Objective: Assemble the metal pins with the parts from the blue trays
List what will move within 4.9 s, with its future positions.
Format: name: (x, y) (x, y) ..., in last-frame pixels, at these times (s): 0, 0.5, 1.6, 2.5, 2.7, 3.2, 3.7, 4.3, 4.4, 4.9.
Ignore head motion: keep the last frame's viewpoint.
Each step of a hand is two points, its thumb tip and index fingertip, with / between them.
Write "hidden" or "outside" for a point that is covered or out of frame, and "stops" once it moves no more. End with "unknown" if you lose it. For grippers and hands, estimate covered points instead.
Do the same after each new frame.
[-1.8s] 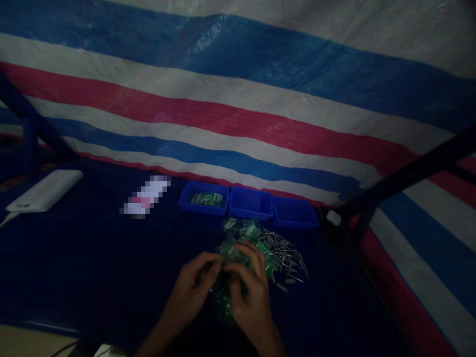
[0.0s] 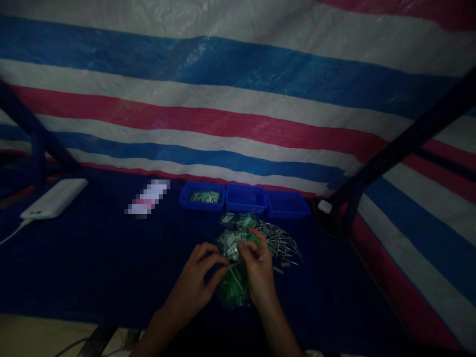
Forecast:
small clear bag of green parts: (232, 244) (225, 229) (227, 230) (231, 231) (231, 234) (230, 231) (230, 229) (233, 231) (233, 228) (234, 226)
left hand: (223, 264)/(228, 264) (222, 219)/(227, 225) (227, 239)/(227, 223) (227, 238)/(224, 245) (226, 241)/(224, 247) (223, 243)/(224, 248) (228, 220)/(231, 225) (226, 234)/(234, 228) (225, 231)/(231, 222) (230, 230)/(226, 223)
right hand: (241, 239)/(247, 230) (232, 234)/(224, 232) (235, 224)/(234, 225) (241, 227)/(240, 214) (240, 227)/(238, 217) (235, 229)/(236, 216) (236, 233)/(229, 228) (240, 228)/(235, 230) (240, 228)/(235, 227) (241, 228)/(240, 219)

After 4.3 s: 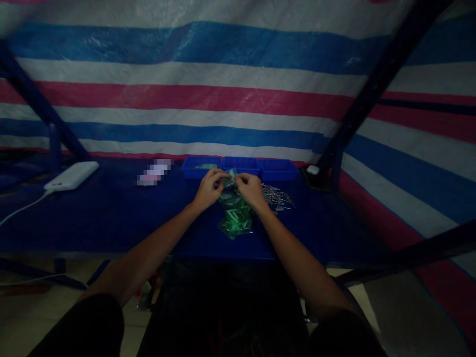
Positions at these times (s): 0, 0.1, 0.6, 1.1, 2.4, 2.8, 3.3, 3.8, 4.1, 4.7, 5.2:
left hand: (224, 184)/(231, 178) (223, 182)/(228, 174) (227, 177)/(224, 177) (228, 181)/(227, 181) (226, 179)/(223, 178) (224, 178)/(222, 176) (220, 178)/(224, 179) (219, 176)/(223, 177) (218, 175)/(220, 176) (216, 173)/(218, 172) (220, 173)/(221, 170)
right hand: (236, 176)/(231, 181) (236, 176)/(232, 179) (236, 176)/(235, 172) (236, 178)/(235, 178) (233, 177)/(238, 179) (235, 179)/(234, 182) (233, 188)/(228, 189) (229, 188)/(228, 190) (228, 186)/(228, 186) (229, 177)/(231, 178) (236, 174)/(236, 177)

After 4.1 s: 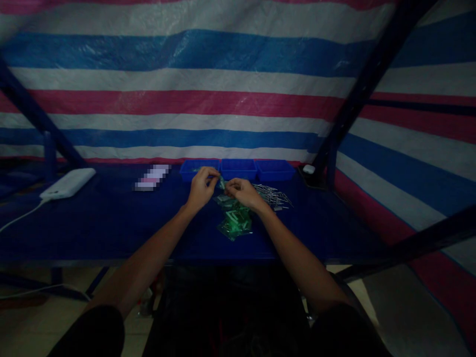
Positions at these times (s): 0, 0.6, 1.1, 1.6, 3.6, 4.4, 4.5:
left hand: (217, 178)/(219, 178) (214, 175)/(216, 175) (218, 176)/(219, 172) (230, 184)/(222, 174) (231, 184)/(222, 176) (222, 189)/(228, 188) (224, 189)/(229, 186)
right hand: (226, 188)/(226, 188) (227, 179)/(229, 180) (234, 176)/(234, 179) (232, 179)/(230, 184) (253, 172)/(251, 174) (231, 176)/(230, 184) (231, 176)/(229, 182)

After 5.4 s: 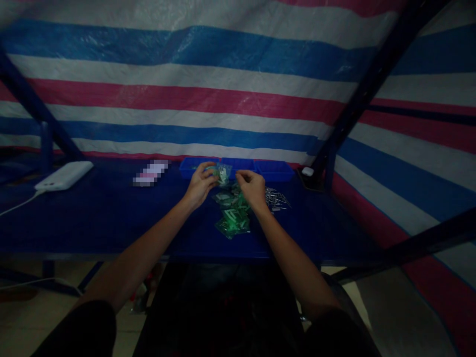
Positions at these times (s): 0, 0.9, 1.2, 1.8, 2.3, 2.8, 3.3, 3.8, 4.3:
small clear bag of green parts: (222, 175) (226, 180) (229, 182) (224, 178) (225, 178) (226, 178) (227, 177) (223, 185) (200, 159)
left hand: (219, 179)/(215, 165) (221, 187)/(227, 181) (228, 190)/(232, 185) (222, 179)/(220, 177) (220, 179)/(223, 175) (222, 178)/(226, 171) (221, 186)/(230, 187) (222, 174)/(223, 184) (202, 164)/(196, 153)
right hand: (235, 175)/(233, 172) (235, 186)/(229, 172) (239, 181)/(235, 177) (233, 184)/(228, 176) (231, 182)/(228, 176) (236, 185)/(231, 181) (233, 184)/(232, 182) (229, 184)/(222, 184) (300, 182)/(297, 181)

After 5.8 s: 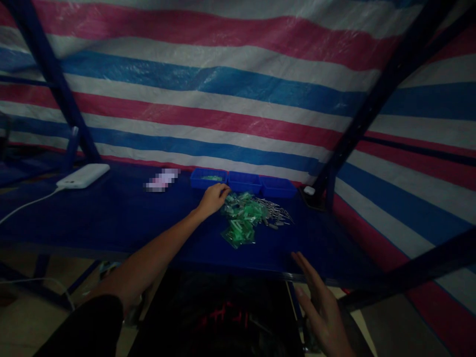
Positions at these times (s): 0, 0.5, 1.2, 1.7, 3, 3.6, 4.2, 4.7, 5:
small clear bag of green parts: (229, 196) (235, 195) (235, 197) (233, 192) (234, 186) (244, 194) (232, 185) (243, 191) (245, 186)
left hand: (229, 190)/(231, 192) (238, 192)/(240, 195) (232, 184)/(237, 196) (230, 187)/(231, 189) (230, 188)/(232, 186) (240, 200)/(242, 200) (231, 184)/(229, 191) (237, 192)/(245, 187) (237, 190)/(237, 189)
right hand: (297, 287)/(299, 255) (294, 262)/(297, 244) (243, 189)/(242, 186) (238, 189)/(239, 191) (320, 231)/(315, 241) (250, 184)/(246, 191) (241, 189)/(233, 185) (245, 182)/(246, 182) (245, 182)/(247, 176)

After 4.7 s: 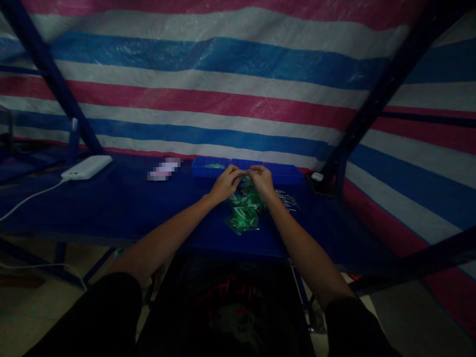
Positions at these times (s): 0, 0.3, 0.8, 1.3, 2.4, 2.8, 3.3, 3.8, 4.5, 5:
small clear bag of green parts: (246, 178) (247, 173) (232, 177) (231, 172) (236, 169) (242, 179) (245, 174) (237, 171) (238, 169) (233, 173)
left hand: (239, 178)/(247, 173) (239, 176)/(239, 176) (230, 168)/(233, 181) (229, 177)/(232, 171) (234, 171)/(234, 175) (238, 177)/(244, 175) (244, 186)/(247, 183) (235, 170)/(233, 175) (238, 170)/(239, 178) (231, 167)/(230, 176)
right hand: (248, 168)/(248, 169) (248, 168)/(249, 162) (237, 178)/(231, 178) (235, 170)/(233, 177) (242, 167)/(239, 169) (243, 169)/(244, 173) (247, 175)/(247, 169) (240, 180)/(233, 180) (242, 173)/(238, 175) (243, 178)/(237, 170)

